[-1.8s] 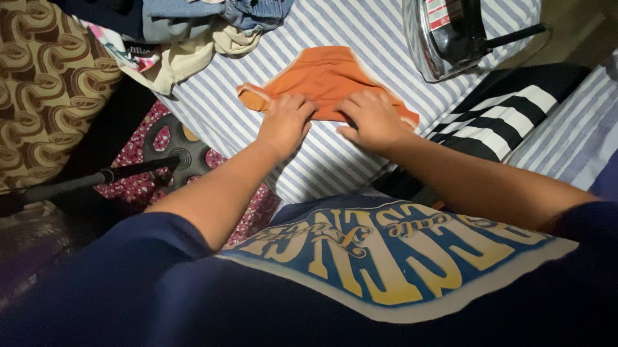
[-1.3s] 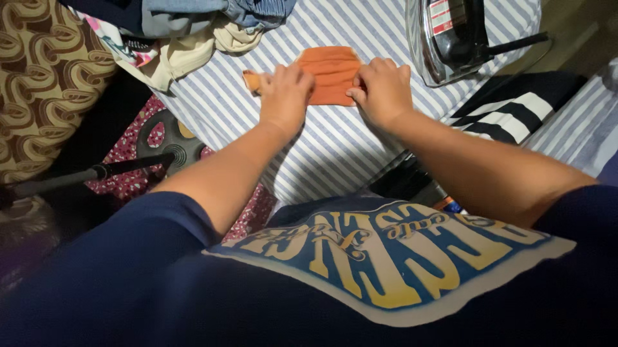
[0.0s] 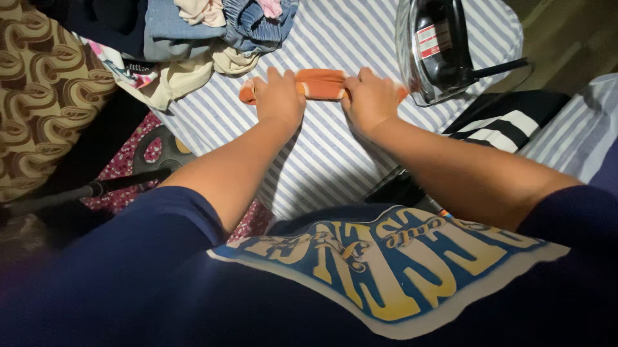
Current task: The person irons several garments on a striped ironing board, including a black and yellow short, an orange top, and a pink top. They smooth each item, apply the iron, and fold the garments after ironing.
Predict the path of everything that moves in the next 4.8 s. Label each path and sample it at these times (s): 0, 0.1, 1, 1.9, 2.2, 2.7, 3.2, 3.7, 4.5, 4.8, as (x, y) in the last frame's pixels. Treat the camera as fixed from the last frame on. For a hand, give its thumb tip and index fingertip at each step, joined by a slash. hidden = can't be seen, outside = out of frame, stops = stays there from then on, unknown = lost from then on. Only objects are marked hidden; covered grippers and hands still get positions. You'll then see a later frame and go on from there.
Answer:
orange underwear: (322, 84) (322, 80) (307, 81) (284, 77) (271, 89) (286, 110) (289, 111) (293, 90) (283, 91) (300, 99)
left hand: (298, 96)/(288, 81) (296, 78)/(291, 69) (284, 83)/(290, 70) (294, 83)/(305, 74) (281, 102)/(284, 87) (291, 121)/(294, 98) (291, 122)/(285, 99) (293, 92)/(283, 80) (280, 80)/(283, 71) (270, 92)/(304, 94)
right hand: (344, 98)/(347, 89) (342, 99)/(348, 88) (324, 83)/(325, 63) (294, 103)/(285, 88) (289, 112)/(283, 101) (295, 133)/(287, 116) (284, 141)/(292, 114) (296, 114)/(303, 93) (289, 118)/(297, 88) (314, 97)/(302, 80)

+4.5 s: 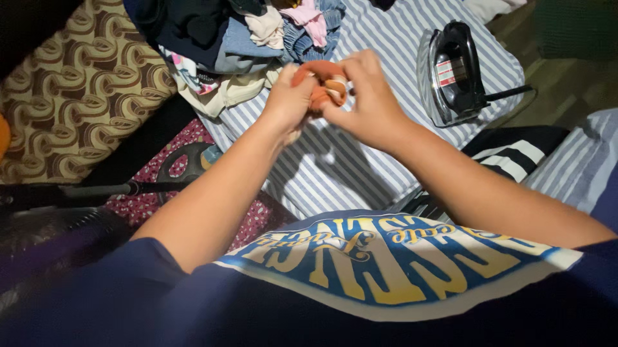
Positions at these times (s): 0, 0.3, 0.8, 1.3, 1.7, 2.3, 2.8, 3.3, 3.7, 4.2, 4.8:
orange underwear: (322, 85) (343, 91) (346, 121) (353, 104) (366, 99) (338, 106) (365, 109) (370, 115) (348, 111) (352, 104) outside
left hand: (318, 79)/(321, 72) (314, 80)/(339, 89) (338, 130)/(338, 117) (336, 110)/(353, 103) (338, 109)/(343, 103) (319, 105)/(318, 101) (355, 121)/(352, 103) (353, 120)/(344, 115) (339, 110)/(329, 110) (331, 114)/(337, 103) (296, 100)/(298, 99)
right hand: (327, 104)/(337, 78) (348, 91)/(337, 79) (346, 121)/(348, 119) (342, 124)/(346, 108) (351, 94)/(350, 91) (333, 125)/(341, 105) (365, 101)/(352, 109) (366, 131)/(357, 123) (363, 140)/(375, 137) (340, 115)/(343, 115) (369, 9)/(369, 16)

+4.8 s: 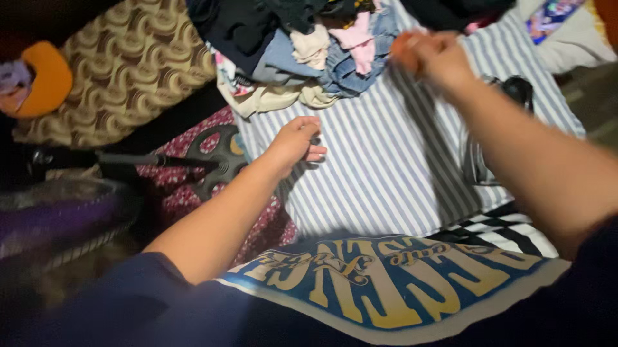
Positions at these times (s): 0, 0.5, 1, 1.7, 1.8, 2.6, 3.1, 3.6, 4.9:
orange underwear: (409, 51) (412, 30) stops
pink underwear: (357, 40) (357, 40) (337, 79) (384, 125) (400, 132) (380, 138) (382, 134) (371, 138) (339, 116)
black and chrome iron: (494, 130) (494, 130) (494, 130) (494, 130) (494, 130) (495, 125) (493, 148) (489, 162) (373, 140)
left hand: (316, 125)/(320, 122) (302, 131)/(302, 128) (307, 108)/(320, 114) (319, 123)/(314, 106) (324, 130)/(320, 117) (316, 139)/(302, 138) (337, 150)/(334, 132) (323, 174)/(321, 161) (288, 151)/(281, 155)
right hand: (410, 50)/(410, 57) (371, 39)/(379, 20) (333, 119)/(335, 127) (455, 108)/(433, 112) (480, 116)/(459, 119) (508, 101)/(534, 94) (511, 106)/(505, 138) (508, 121)/(500, 154) (352, 139)/(379, 146)

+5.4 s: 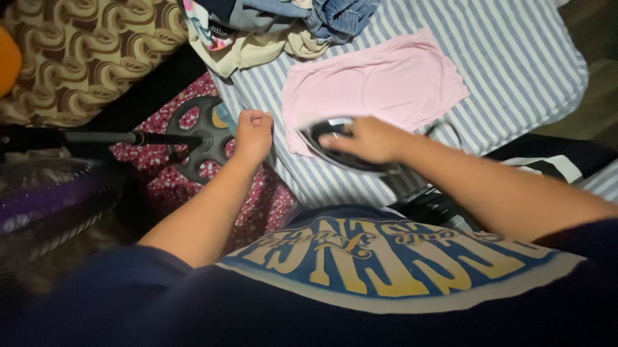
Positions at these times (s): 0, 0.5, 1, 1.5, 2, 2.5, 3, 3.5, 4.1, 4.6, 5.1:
black and chrome iron: (348, 147) (319, 126) (375, 137) (413, 114) (416, 94) (392, 121) (411, 84) (414, 75) (396, 121) (438, 112) (391, 109)
left hand: (269, 114)/(261, 113) (269, 109)/(264, 109) (294, 132)/(291, 122) (298, 141)/(297, 106) (313, 119)/(295, 76) (309, 116)/(294, 72) (310, 113)/(296, 69) (312, 111)/(299, 68) (312, 114)/(300, 69) (305, 118)/(296, 73) (307, 121)/(284, 85)
right hand: (325, 141)/(349, 147) (299, 101)/(319, 124) (366, 111)/(373, 137) (437, 72)/(424, 110) (444, 47)/(426, 88) (414, 87)/(401, 124) (441, 41)/(420, 78) (443, 31)/(424, 65) (405, 94)/(399, 117) (432, 87)/(431, 104) (356, 106)/(366, 100)

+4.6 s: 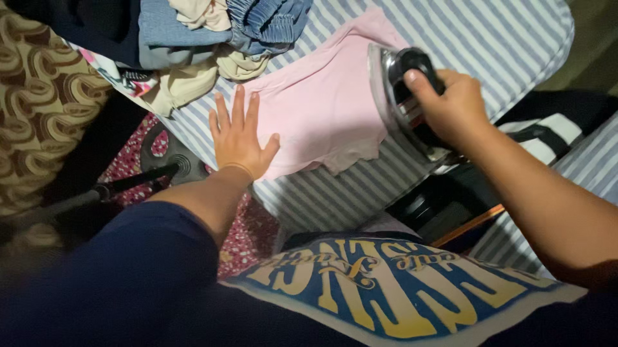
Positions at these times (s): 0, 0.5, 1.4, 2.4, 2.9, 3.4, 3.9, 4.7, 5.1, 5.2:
black and chrome iron: (413, 106) (357, 117) (332, 129) (350, 114) (336, 131) (320, 162) (307, 158) (311, 155) (286, 142) (287, 142)
left hand: (276, 138)/(253, 94) (280, 137)/(246, 107) (303, 178)/(243, 128) (279, 153)/(238, 131) (241, 155)/(235, 157) (240, 150)/(231, 150) (243, 147)/(246, 155) (255, 154)/(235, 152) (264, 160)/(250, 152) (264, 161)/(255, 158)
right hand: (401, 80)/(405, 94) (321, 123)/(333, 108) (299, 135)/(316, 118) (311, 118)/(342, 115) (310, 133)/(332, 128) (285, 166)/(305, 153) (276, 158)/(301, 155) (277, 156)/(302, 158) (249, 136)/(273, 138) (247, 137)/(272, 139)

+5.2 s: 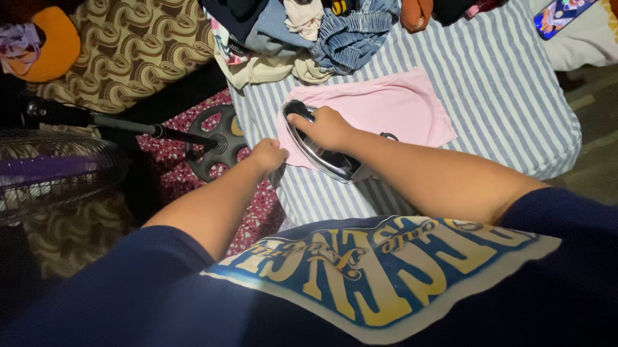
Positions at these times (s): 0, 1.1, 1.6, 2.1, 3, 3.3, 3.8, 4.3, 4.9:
black and chrome iron: (320, 142) (294, 130) (346, 180) (362, 176) (354, 175) (395, 120) (356, 168) (383, 135) (380, 132)
left hand: (286, 155)/(279, 149) (260, 137)/(262, 138) (282, 161)/(289, 119) (280, 167)/(285, 110) stops
right hand: (290, 120)/(308, 134) (262, 112)/(285, 121) (327, 157)/(344, 166) (360, 138)/(362, 169) (367, 140)/(361, 166) (429, 72)/(409, 100) (370, 133)/(364, 154) (396, 91)/(385, 120) (403, 87)/(391, 115)

